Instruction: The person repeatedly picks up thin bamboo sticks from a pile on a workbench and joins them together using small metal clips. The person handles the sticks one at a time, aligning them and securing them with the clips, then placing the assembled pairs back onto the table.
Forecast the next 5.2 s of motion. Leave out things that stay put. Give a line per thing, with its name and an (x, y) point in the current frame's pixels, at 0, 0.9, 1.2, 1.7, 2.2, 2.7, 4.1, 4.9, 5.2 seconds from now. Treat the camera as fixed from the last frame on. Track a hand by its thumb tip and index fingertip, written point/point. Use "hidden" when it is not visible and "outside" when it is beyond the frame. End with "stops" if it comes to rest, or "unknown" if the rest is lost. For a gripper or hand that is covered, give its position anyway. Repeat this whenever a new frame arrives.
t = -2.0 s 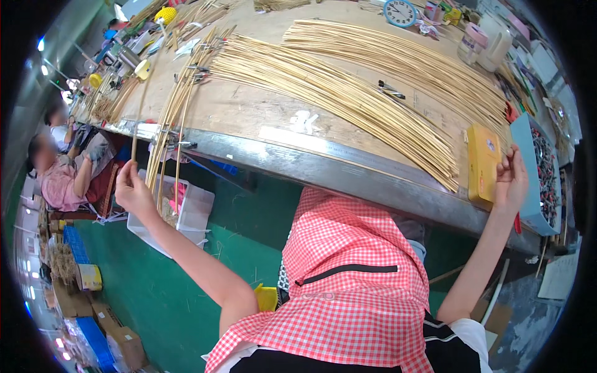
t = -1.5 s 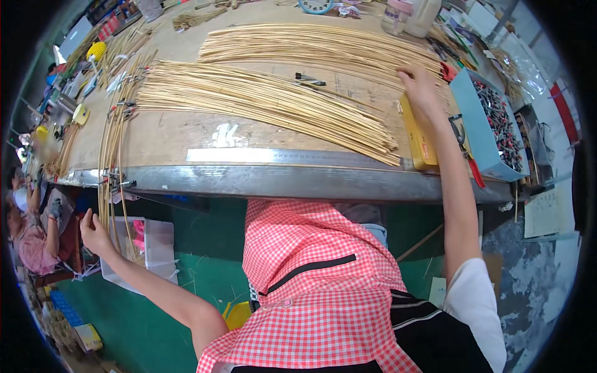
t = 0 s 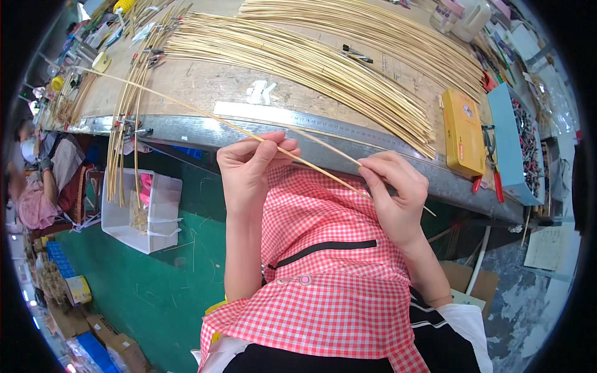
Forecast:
bamboo stick bundle: (238, 129) (246, 135) (243, 136) (242, 133) (241, 129) (244, 133) (372, 84) (299, 55) (327, 62)
small metal clip: (363, 58) (363, 58) (363, 58) (363, 58) (363, 58) (363, 58) hidden (368, 55) (381, 59)
left hand: (270, 140)/(280, 135) (258, 138)/(267, 141) (261, 140)/(268, 142) (259, 139)/(267, 140) (271, 137)/(280, 136) (262, 140)/(271, 138) (343, 129)/(343, 114) (265, 128)/(273, 125) (287, 132)/(295, 132)
right hand: (367, 170)/(365, 161) (373, 122)/(371, 116) (368, 115)/(368, 112) (376, 104)/(375, 101) (378, 162)/(378, 160) (346, 194)/(348, 184) (360, 111)/(361, 103) (376, 53)/(370, 50) (391, 59)/(378, 47)

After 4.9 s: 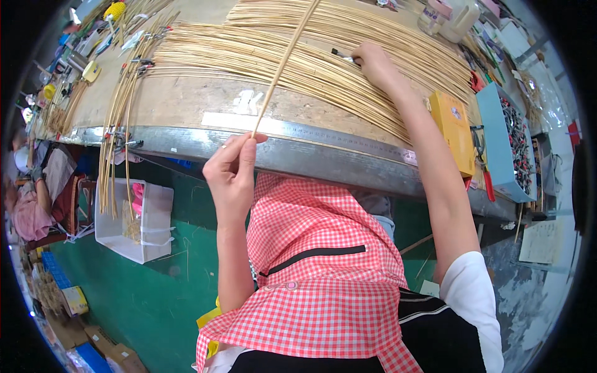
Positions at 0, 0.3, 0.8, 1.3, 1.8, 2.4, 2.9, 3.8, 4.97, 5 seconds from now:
bamboo stick bundle: (283, 65) (311, 71) (336, 81) (352, 85) (394, 104) (345, 137) (355, 147) (333, 108) (344, 141) (344, 141)
small metal clip: (354, 61) (365, 65) (331, 134) (323, 138) (307, 177) hidden hidden hidden hidden hidden
small metal clip: (338, 52) (338, 52) (338, 52) (338, 52) (338, 52) (338, 52) (338, 52) (338, 40) (325, 170) (325, 170)
left hand: (251, 140)/(259, 136) (272, 143)/(281, 143) (293, 153)/(300, 150) (302, 156)/(310, 151) (284, 162)/(292, 152) (294, 174)/(292, 165) (298, 180)/(298, 173) (281, 157)/(286, 160) (303, 167)/(305, 162) (303, 167)/(306, 163)
right hand: (361, 58)/(355, 56) (376, 64)/(362, 53) (341, 138)/(326, 129) (333, 143)/(323, 132) (371, 115)/(361, 109) (332, 157)/(325, 151) (348, 150)/(342, 144) (339, 46)/(336, 38) (332, 188)/(336, 177) (332, 189)/(336, 176)

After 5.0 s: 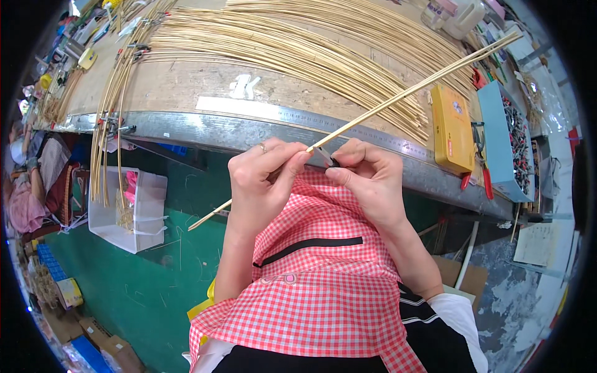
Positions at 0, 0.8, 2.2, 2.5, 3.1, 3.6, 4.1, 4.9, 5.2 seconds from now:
bamboo stick bundle: (345, 128) (353, 150) (279, 86) (290, 92) (292, 92) (291, 95) (277, 85) (266, 79) (275, 89)
small metal clip: hidden hidden (263, 208) (267, 212) (267, 210) (261, 210) (249, 208) (232, 205) (215, 213)
small metal clip: (325, 157) (306, 196) hidden hidden hidden hidden hidden hidden hidden
handful of metal clips: hidden hidden hidden hidden (514, 122) (523, 130) (532, 120) (359, 45) (360, 49)
left hand: (301, 153)/(304, 148) (317, 170)/(316, 156) (260, 144)/(267, 160) (266, 150)/(271, 166) (268, 148)/(274, 162) (263, 145)/(270, 159) (249, 139)/(260, 149) (234, 139)/(246, 147) (242, 135)/(253, 143)
right hand: (330, 177)/(335, 164) (299, 181)/(296, 180) (499, 119)/(517, 106) (498, 115)/(506, 108) (503, 122)/(516, 118) (515, 125)/(523, 127) (537, 105)/(532, 105) (359, 41)/(352, 30) (389, 32)/(388, 26)

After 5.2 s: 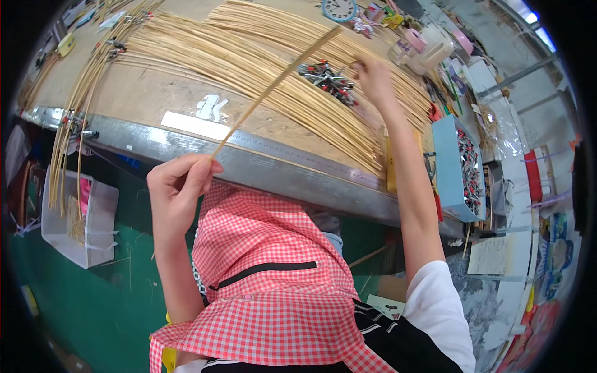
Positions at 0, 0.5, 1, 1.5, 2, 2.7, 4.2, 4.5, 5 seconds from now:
bamboo stick bundle: (244, 117) (259, 170) (270, 180) (272, 181) (274, 192) (275, 190) (271, 197) (274, 194) (279, 203)
small metal clip: (177, 237) (151, 249) (156, 242) (156, 238) (160, 234) (153, 226) (117, 220) (113, 221) (134, 226)
small metal clip: hidden hidden hidden hidden hidden (266, 208) hidden (182, 205) (195, 217)
small metal clip: (356, 67) (294, 172) (285, 186) (283, 187) (284, 200) (392, 181) (272, 196) (276, 187) (285, 198)
left hand: (207, 160)/(217, 168) (254, 174)/(255, 174) (268, 184)/(269, 182) (267, 185)/(270, 183) (270, 196)/(271, 194) (136, 162)/(142, 156) (262, 202)/(264, 193) (264, 197)/(266, 187) (274, 207)/(275, 197)
right hand: (355, 67)/(354, 60) (289, 181)/(281, 168) (285, 200)/(285, 190) (285, 198)/(290, 196) (306, 181)/(302, 170) (426, 163)/(414, 159) (361, 178)/(340, 178) (364, 175)/(344, 186) (368, 180)/(351, 180)

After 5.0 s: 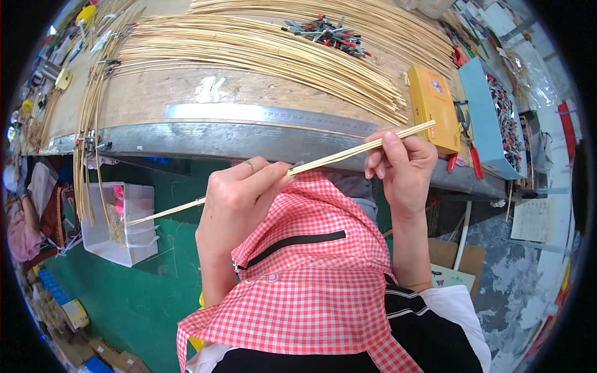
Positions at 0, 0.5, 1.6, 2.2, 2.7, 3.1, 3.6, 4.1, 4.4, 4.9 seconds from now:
bamboo stick bundle: (287, 173) (320, 175) (113, 120) (29, 157) hidden hidden hidden hidden hidden hidden
bamboo stick bundle: hidden hidden hidden hidden hidden hidden hidden (195, 130) (201, 141) (202, 141)
small metal clip: (141, 221) (194, 227) hidden hidden hidden hidden hidden hidden hidden hidden
small metal clip: (200, 201) (342, 187) hidden hidden hidden hidden hidden hidden hidden hidden
small metal clip: (293, 168) hidden outside hidden hidden hidden hidden hidden hidden hidden
left hand: (285, 178)/(283, 167) (299, 181)/(301, 165) (83, 179)/(84, 175) (69, 184)/(65, 179) (90, 189)/(88, 175) (111, 170)/(110, 155) (135, 155)/(136, 143) (208, 136)/(218, 120) (202, 136)/(213, 128) (199, 139)/(211, 126)
right hand: (387, 136)/(368, 138) (410, 141)/(396, 141) (492, 116)/(480, 101) (398, 70)/(387, 70) (392, 38)/(391, 35) (397, 31)/(400, 28) (429, 30)/(431, 27) (317, 171)/(317, 168) (315, 164)/(314, 159) (318, 178)/(297, 160)

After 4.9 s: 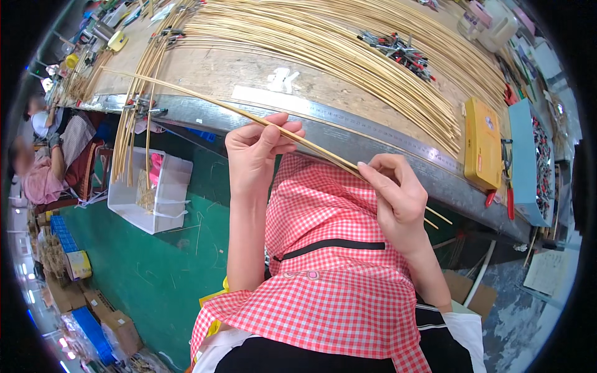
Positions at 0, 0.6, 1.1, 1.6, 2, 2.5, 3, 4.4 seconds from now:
bamboo stick bundle: (275, 128) (271, 134) (267, 131) (268, 132) (261, 132) (398, 88) (409, 80) (347, 67)
left hand: (273, 125)/(285, 116) (257, 125)/(266, 117) (254, 121)/(265, 115) (261, 124)/(272, 117) (261, 127)/(272, 121) (377, 137)/(382, 113) (370, 128)/(371, 118) (310, 129)/(321, 123)
right hand: (377, 186)/(365, 165) (404, 110)/(404, 107) (417, 133)/(421, 132) (379, 184)/(382, 176) (360, 187)/(360, 178) (402, 69)/(389, 58) (398, 105)/(395, 90) (419, 95)/(413, 87)

